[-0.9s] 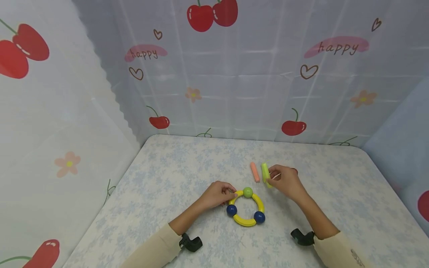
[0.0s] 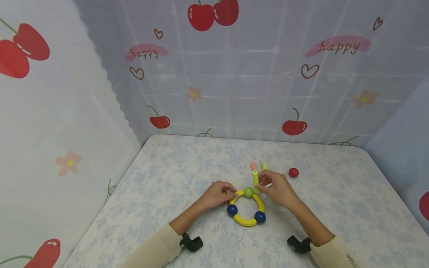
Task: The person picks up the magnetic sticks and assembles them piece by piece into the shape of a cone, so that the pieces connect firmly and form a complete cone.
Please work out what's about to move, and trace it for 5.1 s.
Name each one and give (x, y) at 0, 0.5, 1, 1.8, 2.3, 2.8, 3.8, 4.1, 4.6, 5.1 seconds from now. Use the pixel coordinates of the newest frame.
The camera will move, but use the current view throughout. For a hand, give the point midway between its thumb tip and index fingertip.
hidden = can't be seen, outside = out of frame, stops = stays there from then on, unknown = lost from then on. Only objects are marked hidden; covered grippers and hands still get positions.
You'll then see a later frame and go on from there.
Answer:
lime green magnetic stick: (256, 182) (253, 182) (253, 182) (255, 184) (258, 188) (260, 194) (255, 204) stops
right hand: (258, 183) (254, 186) (253, 187) (256, 191) (259, 192) (261, 197) (261, 207) (261, 209) (262, 200) (268, 172)

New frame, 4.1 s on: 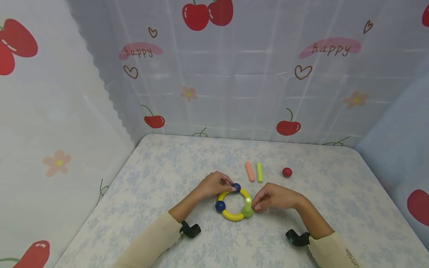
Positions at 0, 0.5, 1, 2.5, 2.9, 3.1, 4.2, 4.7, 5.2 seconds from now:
lime green magnetic stick: (259, 173) (259, 173) (259, 173) (258, 172) (259, 172) (259, 171) (249, 168) (241, 169) (237, 174)
left hand: (237, 188) (229, 191) stops
right hand: (255, 208) (256, 199) (262, 172) (261, 170) (261, 168) (261, 168) (252, 165) (243, 170) (239, 175)

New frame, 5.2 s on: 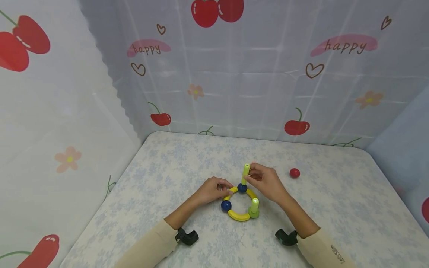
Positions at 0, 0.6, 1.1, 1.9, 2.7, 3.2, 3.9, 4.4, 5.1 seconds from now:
lime green magnetic stick: (255, 205) (255, 205) (255, 205) (250, 208) (233, 206) (221, 200) (216, 196) (216, 196) (220, 193)
lime green magnetic stick: (245, 174) (244, 177) (244, 178) (246, 178) (254, 186) (252, 194) (249, 201) stops
right hand: (246, 175) (244, 179) (246, 186) (249, 187) (255, 192) (255, 200) (255, 208) (256, 206) (260, 174)

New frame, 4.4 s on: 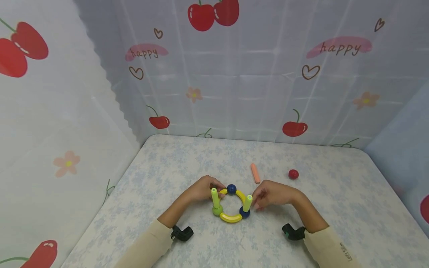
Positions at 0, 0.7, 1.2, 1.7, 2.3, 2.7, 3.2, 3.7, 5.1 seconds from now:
salmon pink magnetic stick: (255, 173) (255, 173) (254, 173) (254, 173) (254, 171) (254, 170) (252, 169) (247, 172) (242, 179)
right hand: (255, 207) (258, 175) (257, 172) (256, 172) (256, 168) (256, 167) (255, 168) (248, 172) (259, 171)

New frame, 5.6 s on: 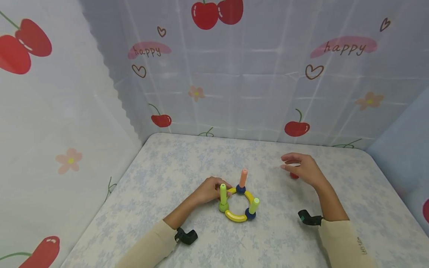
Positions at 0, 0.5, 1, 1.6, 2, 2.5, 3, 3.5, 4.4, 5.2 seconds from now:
red magnetic ball: (294, 176) (294, 176) (294, 174) (287, 172) (278, 169) (268, 166) (258, 166) (251, 166) (247, 168) (248, 168)
left hand: (233, 191) (233, 191) (233, 191) (233, 192) (233, 192) (233, 192) (233, 192) (233, 192) (231, 189) (224, 197)
right hand: (283, 162) (295, 167) (294, 172) (287, 172) (278, 168) (268, 166) (260, 166) (253, 166) (248, 168) (249, 169)

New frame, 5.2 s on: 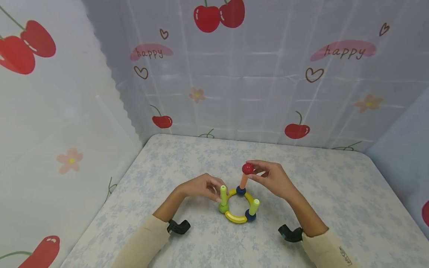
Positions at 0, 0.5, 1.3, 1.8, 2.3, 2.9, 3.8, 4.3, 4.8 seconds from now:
lime green magnetic stick: (223, 195) (226, 197) (228, 197) (228, 198) (229, 198) stops
lime green magnetic stick: (254, 207) (254, 207) (254, 207) (254, 207) (254, 207) (252, 208) (248, 204) stops
salmon pink magnetic stick: (244, 181) (241, 183) (239, 188) hidden hidden hidden hidden hidden hidden
red magnetic ball: (248, 169) (244, 172) (237, 181) (237, 183) (236, 183) (236, 183) (236, 184) (239, 186) (240, 188)
left hand: (224, 198) (229, 199) (231, 199) (231, 199) (231, 198) (232, 196) (233, 194) (234, 195) (235, 198)
right hand: (249, 170) (245, 173) (239, 183) (238, 184) (238, 184) (250, 199) (248, 205) stops

